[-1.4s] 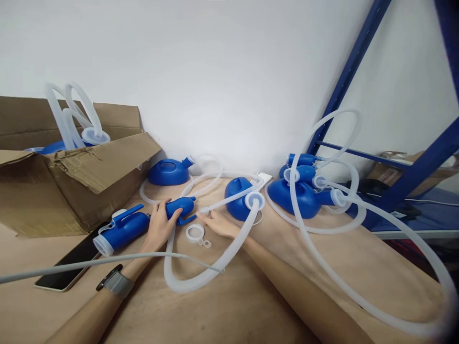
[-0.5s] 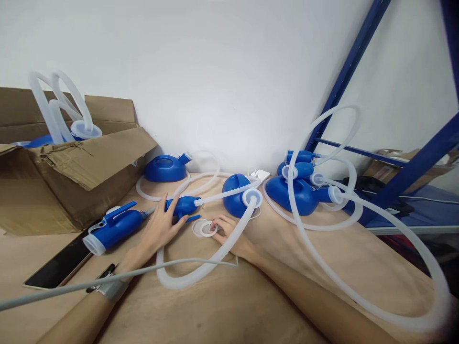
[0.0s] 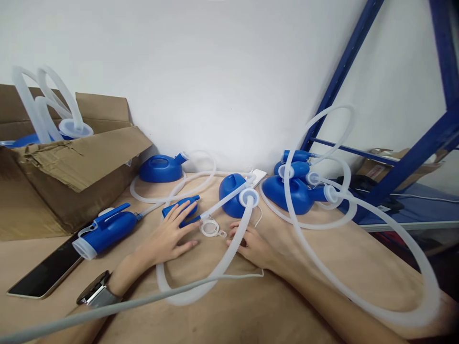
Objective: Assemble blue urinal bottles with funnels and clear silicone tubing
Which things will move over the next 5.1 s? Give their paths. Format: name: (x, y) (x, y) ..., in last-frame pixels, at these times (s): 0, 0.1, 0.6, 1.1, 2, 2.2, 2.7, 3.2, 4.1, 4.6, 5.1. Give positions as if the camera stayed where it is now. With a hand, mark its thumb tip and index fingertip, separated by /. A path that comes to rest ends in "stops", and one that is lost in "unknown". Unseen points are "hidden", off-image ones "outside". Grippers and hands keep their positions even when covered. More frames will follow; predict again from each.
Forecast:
blue urinal bottle: (233, 195) (233, 195) (233, 195) (221, 199) (220, 195) (219, 195) (219, 196) (217, 203) (214, 206) (217, 201) (219, 197)
blue funnel cup with handle: (181, 210) (182, 211) (182, 208) (199, 205) stops
clear silicone tube with cap: (179, 298) (179, 298) (181, 301) (129, 310) (190, 264) (189, 266) (193, 270) (150, 241) (121, 251) (98, 264) (151, 274)
white plastic ring: hidden hidden hidden hidden hidden hidden hidden (215, 206) (224, 210) (226, 206) (210, 205)
left hand: (195, 241)/(203, 223) (197, 245)/(206, 230) (188, 233)/(192, 225) (199, 206)/(197, 201) (213, 210)/(221, 197) (212, 209)/(217, 199) (212, 208)/(217, 202) (213, 186)/(210, 181) (212, 171)/(209, 170) (174, 180)/(167, 171) (153, 195)/(171, 180)
right hand: (228, 241)/(226, 237) (237, 237)/(237, 237) (239, 201)/(242, 183) (219, 214)/(218, 187) (204, 210)/(207, 193) (203, 212)/(206, 192) (204, 213)/(206, 191) (217, 219)/(206, 192) (218, 181)/(212, 182) (222, 220)/(210, 198) (199, 221)/(203, 200)

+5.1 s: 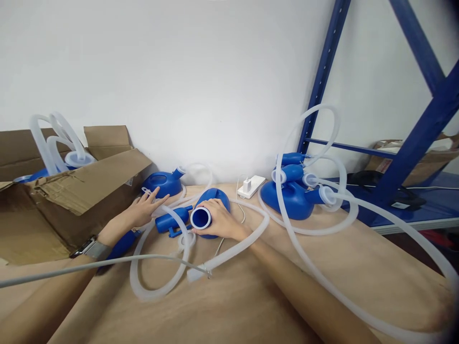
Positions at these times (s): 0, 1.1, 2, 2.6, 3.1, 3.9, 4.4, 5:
blue urinal bottle: (212, 209) (223, 208) (230, 210) (223, 207) (210, 213) (202, 215) (205, 211) (198, 207)
blue funnel cup with handle: (172, 221) (172, 221) (172, 221) (172, 221) (169, 223) (156, 217) (149, 220) (152, 223)
clear silicone tube with cap: (149, 294) (143, 307) stops
white plastic ring: (201, 218) (205, 216) (202, 213) (163, 260) (176, 273) stops
left hand: (150, 212)/(168, 196) (206, 222)/(199, 229) (204, 220)/(194, 223) (173, 239)/(173, 241) (176, 224)/(176, 228) (169, 219)/(162, 207) (165, 213)/(154, 206) (169, 217)/(157, 214)
right hand: (191, 235)/(194, 214) (198, 223)/(191, 209) (198, 218)/(195, 212) (191, 224)/(194, 200) (210, 227)/(226, 197) (218, 233)/(216, 211) (218, 226)/(222, 206) (213, 240)/(208, 233)

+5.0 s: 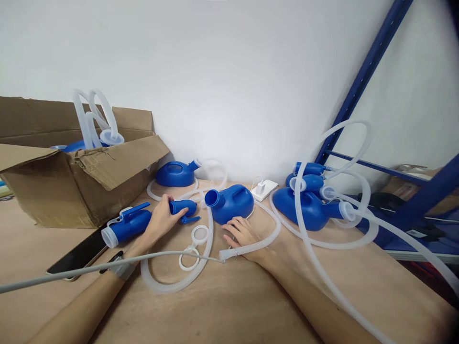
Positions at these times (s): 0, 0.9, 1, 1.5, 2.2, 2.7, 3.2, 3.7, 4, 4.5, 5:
blue funnel cup with handle: (184, 208) (182, 205) (177, 203) (179, 205) (188, 214) (193, 213) (195, 211) (195, 212) (194, 214) (191, 217) (182, 212)
white plastic ring: (189, 259) (189, 259) (189, 258) (192, 249) (198, 215) (207, 207) (216, 204) (217, 207) (215, 209) (214, 210) (200, 214)
left hand: (186, 206)/(174, 201) (187, 207)/(176, 194) (187, 205)/(173, 188) (188, 206)/(181, 191) (194, 218)/(197, 199) (200, 217)/(194, 192) (200, 219)/(195, 201) (199, 221)/(197, 202) (199, 224)/(197, 205) (197, 225)/(195, 205) (186, 213)/(179, 203)
right hand: (225, 234)/(221, 227) (208, 245)/(202, 239) (193, 258)/(189, 250) (185, 260)/(178, 242) (190, 220)/(191, 203) (202, 209)/(203, 198) (215, 196)/(208, 197) (213, 198)/(201, 196) (213, 197)/(199, 197) (209, 197)/(197, 198) (196, 251)/(195, 219)

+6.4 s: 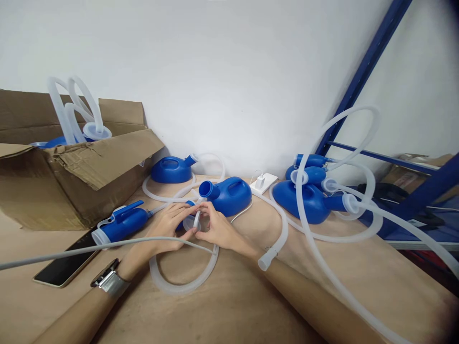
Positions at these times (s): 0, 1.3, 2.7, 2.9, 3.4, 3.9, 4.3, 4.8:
blue urinal bottle: (230, 196) (227, 198) (229, 206) (229, 208) (229, 207) (233, 204) (236, 201) (241, 200)
translucent lid with strap: (193, 223) (202, 232) stops
white plastic ring: (197, 221) (206, 187) (202, 198) (202, 197) (204, 196) (207, 181) stops
left hand: (193, 227)/(201, 207) (213, 191)/(212, 181) (212, 162)/(218, 185) (217, 168)/(221, 183) (215, 168)/(227, 185) (208, 173)/(205, 180) (194, 228)/(189, 206) (189, 211)/(184, 199)
right hand: (193, 235)/(195, 207) (218, 190)/(220, 180) (213, 202)/(225, 193) (213, 202)/(225, 193) (214, 201)/(224, 192) (218, 196)/(230, 189) (221, 189)/(226, 181) (195, 242)/(200, 227)

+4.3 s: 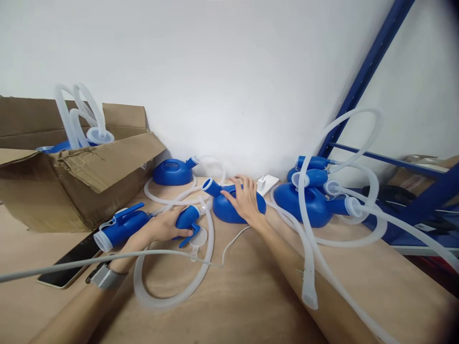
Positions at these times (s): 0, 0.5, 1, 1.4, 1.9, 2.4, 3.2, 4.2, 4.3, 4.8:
blue funnel cup with handle: (187, 219) (184, 211) (186, 213) (195, 222) (196, 226) (191, 224) (201, 232) (195, 230) (194, 227) (186, 212)
translucent lid with strap: (199, 237) (199, 234) (209, 222) (220, 217) (221, 225) (225, 228) (220, 218) (212, 217) (210, 210) (194, 193)
white plastic ring: (196, 210) (201, 202) (204, 202) (213, 214) (213, 219) (208, 216) hidden hidden hidden hidden
left hand: (193, 231)/(189, 208) (188, 214)/(184, 202) (188, 215)/(188, 203) (196, 228)/(195, 210) (199, 232)/(197, 216) (194, 229)/(192, 212) (203, 244)/(200, 216) (200, 241)/(198, 216) (199, 232)/(194, 209) (194, 217)/(181, 198)
right hand: (221, 192)/(226, 183) (195, 245)/(200, 230) (218, 217)/(206, 214) (214, 205)/(216, 201) (214, 218)/(205, 208) (225, 238)/(209, 222) (203, 232)/(205, 191) (199, 233)/(205, 186) (207, 213)/(212, 182) (205, 210)/(203, 210)

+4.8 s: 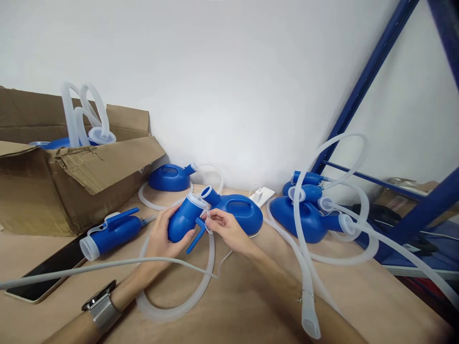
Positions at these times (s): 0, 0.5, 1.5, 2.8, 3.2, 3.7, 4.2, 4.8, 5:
blue funnel cup with handle: (185, 220) (185, 226) (185, 224) (181, 224) (179, 223) (175, 212) (180, 224) stops
translucent lid with strap: (197, 201) (196, 205) (195, 204) (192, 205) (190, 203) (183, 197) hidden hidden hidden
left hand: (191, 226)/(180, 205) (191, 234)/(179, 210) (190, 233)/(176, 212) (189, 231)/(173, 211) (187, 230)/(171, 209) (183, 215)/(169, 200) (185, 225)/(176, 211) (185, 225)/(178, 213) (187, 224)/(180, 214)
right hand: (204, 219)/(201, 218) (204, 219)/(205, 230) (206, 225)/(198, 226) (201, 235)/(195, 229) (201, 230)/(197, 225) (214, 213)/(209, 205) (212, 237)/(208, 232) (203, 232)/(203, 209) (202, 228)/(201, 206)

